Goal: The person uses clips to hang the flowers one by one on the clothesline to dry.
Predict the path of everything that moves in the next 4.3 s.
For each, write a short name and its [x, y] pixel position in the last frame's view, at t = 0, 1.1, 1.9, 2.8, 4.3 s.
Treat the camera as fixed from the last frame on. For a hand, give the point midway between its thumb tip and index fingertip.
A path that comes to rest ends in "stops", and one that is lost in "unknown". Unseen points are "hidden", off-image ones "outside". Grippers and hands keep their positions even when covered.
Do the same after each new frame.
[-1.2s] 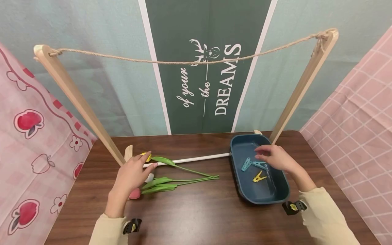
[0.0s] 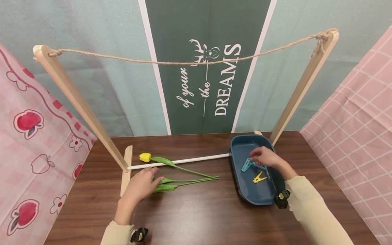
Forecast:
light blue clothespin: [246, 165] [247, 165] [248, 167] [246, 157] [218, 166]
left hand: [164, 175] [165, 178] [165, 175] [170, 172] [198, 174]
right hand: [255, 159] [254, 161] [259, 163] [256, 154] [228, 163]

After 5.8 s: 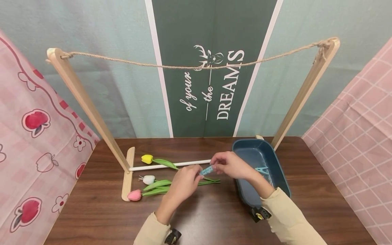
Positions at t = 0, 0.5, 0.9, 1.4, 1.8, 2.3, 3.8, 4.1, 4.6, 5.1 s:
left hand: [207, 176] [204, 174] [202, 172] [203, 173] [204, 174] [201, 171] [200, 173] [200, 173] [193, 171] [186, 174]

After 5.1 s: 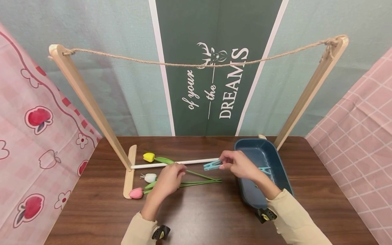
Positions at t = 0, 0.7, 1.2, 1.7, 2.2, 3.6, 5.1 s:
light blue clothespin: [212, 165] [214, 166] [214, 167] [215, 167] [216, 167] [217, 168] [222, 165]
right hand: [224, 167] [226, 167] [226, 168] [227, 168] [228, 169] [229, 170] [235, 167]

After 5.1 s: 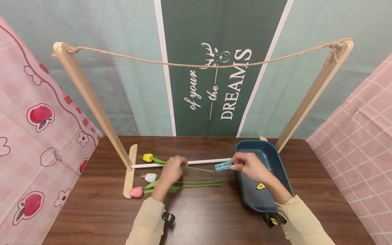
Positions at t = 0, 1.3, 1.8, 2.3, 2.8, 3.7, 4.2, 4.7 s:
yellow tulip: [175, 165] [177, 146] [179, 141] [180, 142] [181, 141] [180, 138] [177, 133] [179, 126]
light blue clothespin: [224, 166] [223, 164] [223, 164] [225, 162] [226, 161] [225, 158] [223, 157] [220, 154]
left hand: [185, 168] [186, 143] [184, 138] [185, 141] [185, 140] [184, 133] [181, 128] [183, 123]
right hand: [236, 168] [236, 167] [236, 166] [238, 165] [239, 164] [238, 160] [235, 158] [233, 154]

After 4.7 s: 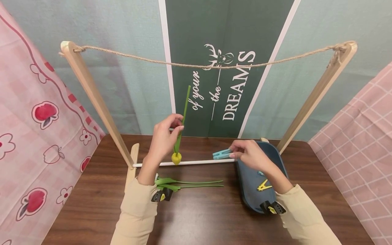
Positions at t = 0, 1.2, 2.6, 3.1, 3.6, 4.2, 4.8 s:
yellow tulip: [182, 127] [183, 119] [186, 102] [184, 101] [184, 101] [184, 101] hidden
light blue clothespin: [222, 154] [220, 145] [222, 147] [221, 147] [219, 137] [216, 113] hidden
left hand: [186, 123] [186, 114] [189, 96] stops
right hand: [235, 155] [235, 146] [235, 148] [234, 147] [233, 136] [232, 111] unknown

